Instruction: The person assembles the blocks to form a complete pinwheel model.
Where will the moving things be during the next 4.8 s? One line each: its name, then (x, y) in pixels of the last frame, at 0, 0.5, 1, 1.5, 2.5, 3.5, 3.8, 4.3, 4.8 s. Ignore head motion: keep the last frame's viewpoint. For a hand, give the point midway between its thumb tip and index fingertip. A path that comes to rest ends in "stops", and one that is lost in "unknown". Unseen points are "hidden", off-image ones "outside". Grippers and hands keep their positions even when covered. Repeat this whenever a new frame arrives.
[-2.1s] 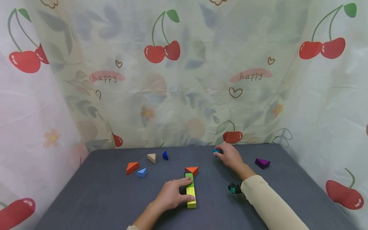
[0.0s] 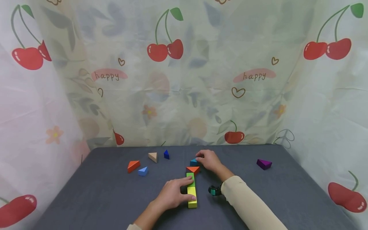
right hand: (195, 156) (193, 158) (191, 159) (191, 160) (198, 152) (234, 145) (241, 152) (253, 158) (257, 160)

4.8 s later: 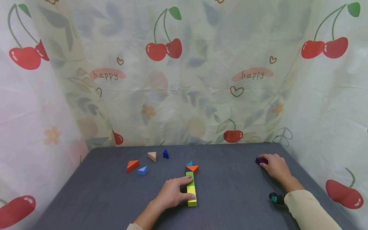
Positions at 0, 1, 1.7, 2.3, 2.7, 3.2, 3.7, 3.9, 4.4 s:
purple triangular block: (262, 161) (239, 151) (217, 148) (203, 150) (198, 154) (196, 157) stops
right hand: (256, 159) (235, 150) (214, 147) (200, 149) (196, 152) (195, 155) (201, 151) (201, 152) (197, 152)

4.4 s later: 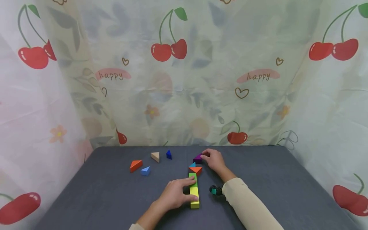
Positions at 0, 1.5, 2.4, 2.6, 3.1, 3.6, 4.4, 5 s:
purple triangular block: (198, 159) (191, 161) stops
right hand: (201, 154) (191, 157) stops

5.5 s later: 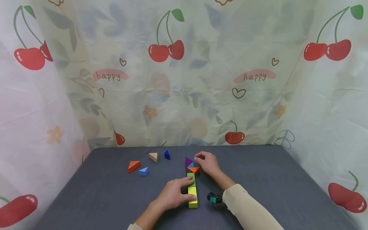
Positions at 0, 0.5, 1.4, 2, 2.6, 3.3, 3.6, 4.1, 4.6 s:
small dark blue triangular block: (167, 155) (167, 155) (167, 155) (167, 155) (168, 155) (165, 157) (166, 158) (166, 160) (171, 163)
left hand: (196, 185) (195, 182) (177, 166) (170, 157) (172, 154) (169, 157) (168, 156) (168, 157) (173, 160)
right hand: (194, 156) (198, 160) (193, 180) (192, 184) unknown

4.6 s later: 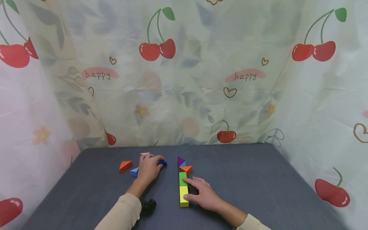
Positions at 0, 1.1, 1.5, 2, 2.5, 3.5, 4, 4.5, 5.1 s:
small dark blue triangular block: (163, 163) (174, 165) stops
natural wood triangular block: (145, 154) (145, 154) (145, 154) (145, 154) (145, 154) (145, 154) (145, 154) (147, 158) (153, 156)
left hand: (165, 160) (174, 162) (175, 161) (176, 161) (175, 160) (157, 155) (152, 155) (152, 155) (156, 154)

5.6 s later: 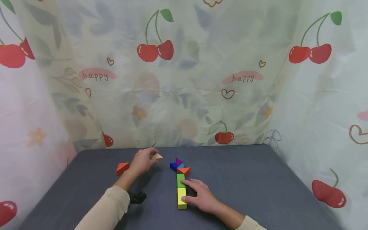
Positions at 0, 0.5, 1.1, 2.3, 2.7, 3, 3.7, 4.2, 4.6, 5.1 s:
natural wood triangular block: (157, 158) (164, 168) (168, 169) stops
left hand: (160, 155) (166, 164) (170, 165) (172, 164) (171, 164) (168, 162) (153, 165) (145, 170) (142, 171) (138, 173)

